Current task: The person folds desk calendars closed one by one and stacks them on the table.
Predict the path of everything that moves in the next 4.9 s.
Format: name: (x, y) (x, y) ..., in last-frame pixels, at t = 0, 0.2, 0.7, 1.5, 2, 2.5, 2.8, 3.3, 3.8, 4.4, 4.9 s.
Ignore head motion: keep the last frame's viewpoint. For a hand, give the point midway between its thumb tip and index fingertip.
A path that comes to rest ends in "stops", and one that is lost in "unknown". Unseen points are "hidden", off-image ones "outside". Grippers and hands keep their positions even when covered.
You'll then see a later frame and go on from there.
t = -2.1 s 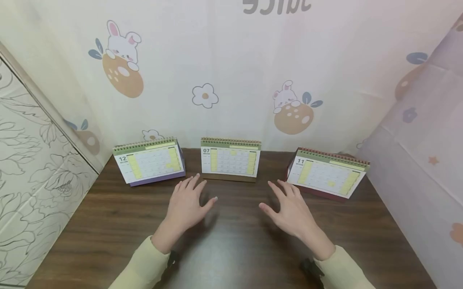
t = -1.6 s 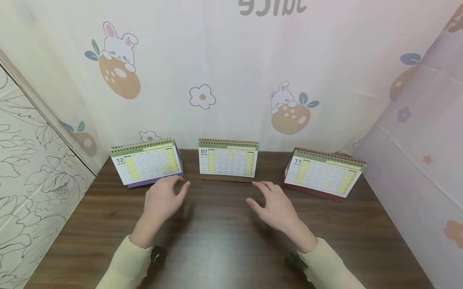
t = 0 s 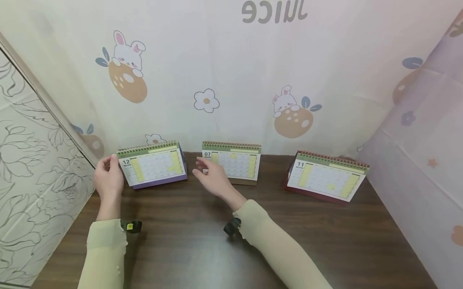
right hand: (201, 164) (195, 160) (184, 150) (182, 152) (182, 153) (182, 153) (182, 152) (182, 150) stops

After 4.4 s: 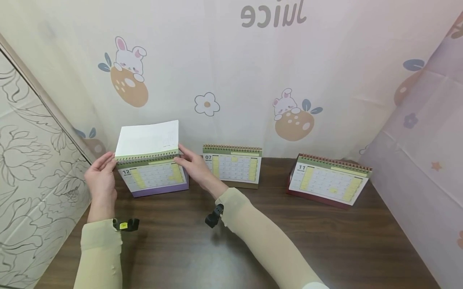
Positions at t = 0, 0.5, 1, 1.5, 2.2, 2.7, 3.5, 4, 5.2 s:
purple desk calendar: (152, 165) (151, 164) (150, 164) (149, 164) (148, 168) (148, 172) (149, 175) (152, 176) (154, 174)
left hand: (118, 154) (118, 154) (118, 151) (112, 151) (105, 153) (107, 160) (122, 171) (129, 172) (125, 167)
right hand: (181, 150) (183, 149) (184, 148) (184, 150) (185, 155) (185, 160) (186, 169) (187, 172) (187, 169)

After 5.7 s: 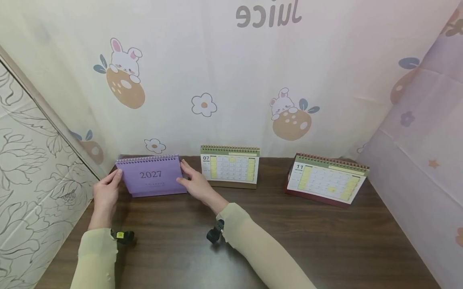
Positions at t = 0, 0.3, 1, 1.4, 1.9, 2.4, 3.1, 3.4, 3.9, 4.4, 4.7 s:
purple desk calendar: (151, 176) (151, 176) (147, 179) (151, 182) (160, 188) (179, 191) (210, 194) (224, 199) (233, 205) stops
left hand: (124, 169) (125, 168) (120, 172) (122, 175) (133, 180) (151, 182) (183, 185) (197, 191) (207, 197) (208, 199) (209, 204)
right hand: (184, 170) (184, 171) (182, 174) (187, 175) (197, 181) (218, 186) (250, 190) (263, 191) (276, 194) (276, 196) (277, 200)

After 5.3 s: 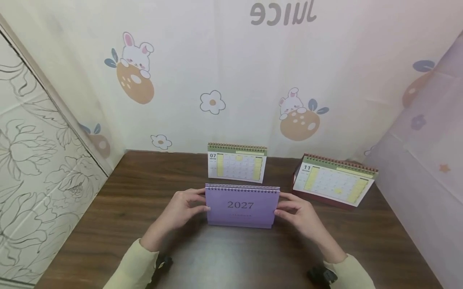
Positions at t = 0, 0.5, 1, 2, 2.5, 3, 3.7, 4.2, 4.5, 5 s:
purple desk calendar: (241, 206) (241, 206) (241, 202) (243, 206) (241, 212) (241, 218) stops
left hand: (216, 208) (215, 215) (214, 211) (219, 207) (220, 206) (220, 212) (220, 215) (231, 237) unknown
right hand: (281, 211) (281, 218) (281, 213) (281, 211) (279, 217) (277, 219) (274, 217) (267, 236) (265, 240) (264, 242)

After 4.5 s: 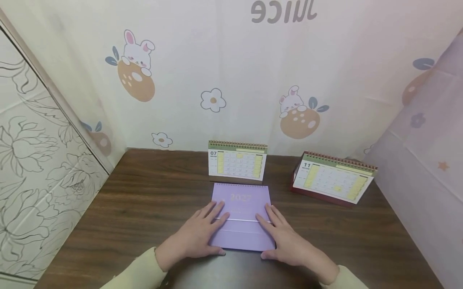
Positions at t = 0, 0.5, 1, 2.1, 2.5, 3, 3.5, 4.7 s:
purple desk calendar: (241, 216) (241, 216) (241, 216) (240, 216) (241, 217) (241, 218) (240, 219) (205, 220)
right hand: (265, 236) (264, 239) (264, 239) (280, 219) (278, 223) (278, 224) (279, 224) (242, 216)

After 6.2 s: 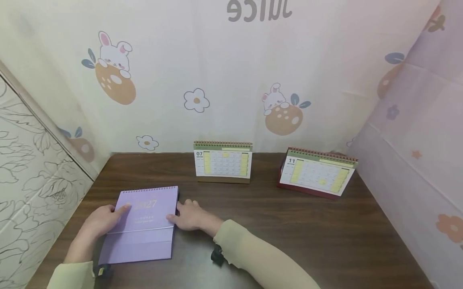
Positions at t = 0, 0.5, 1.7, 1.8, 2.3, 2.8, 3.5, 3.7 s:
purple desk calendar: (143, 223) (141, 223) (127, 223) stops
right hand: (178, 211) (177, 209) (231, 168) (239, 162) (267, 147) (262, 149) stops

